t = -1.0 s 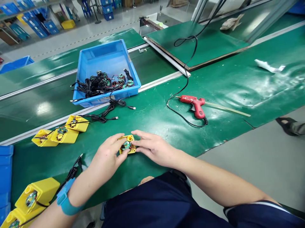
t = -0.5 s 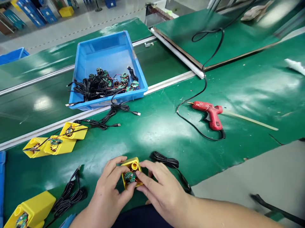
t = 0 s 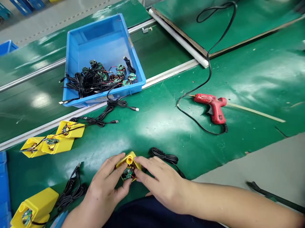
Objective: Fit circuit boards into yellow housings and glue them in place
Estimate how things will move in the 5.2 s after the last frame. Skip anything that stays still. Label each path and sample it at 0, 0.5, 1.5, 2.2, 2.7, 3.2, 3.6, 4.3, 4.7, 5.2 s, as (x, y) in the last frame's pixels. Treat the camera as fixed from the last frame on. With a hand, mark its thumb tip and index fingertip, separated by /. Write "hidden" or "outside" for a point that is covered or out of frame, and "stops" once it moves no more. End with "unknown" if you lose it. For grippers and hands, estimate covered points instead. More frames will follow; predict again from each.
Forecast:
red hot glue gun: (213, 104) (213, 104) (213, 104) (213, 104) (213, 104) (225, 106) (203, 194) (161, 202) (157, 199) (156, 199)
left hand: (126, 174)/(129, 164) (127, 176)/(130, 167) (130, 177)/(127, 167) (129, 176)/(128, 165) (129, 176)/(126, 165) (132, 178)/(127, 167) (129, 177)/(127, 168) (133, 175)/(129, 176) stops
right hand: (142, 179)/(135, 171) (137, 178)/(133, 173) (140, 180)/(132, 170) (141, 165)/(138, 166) (214, 111)/(227, 112) (224, 111)/(227, 117) (195, 207)/(192, 201) (163, 210)/(159, 211) (159, 208)/(153, 210) (158, 208)/(153, 211)

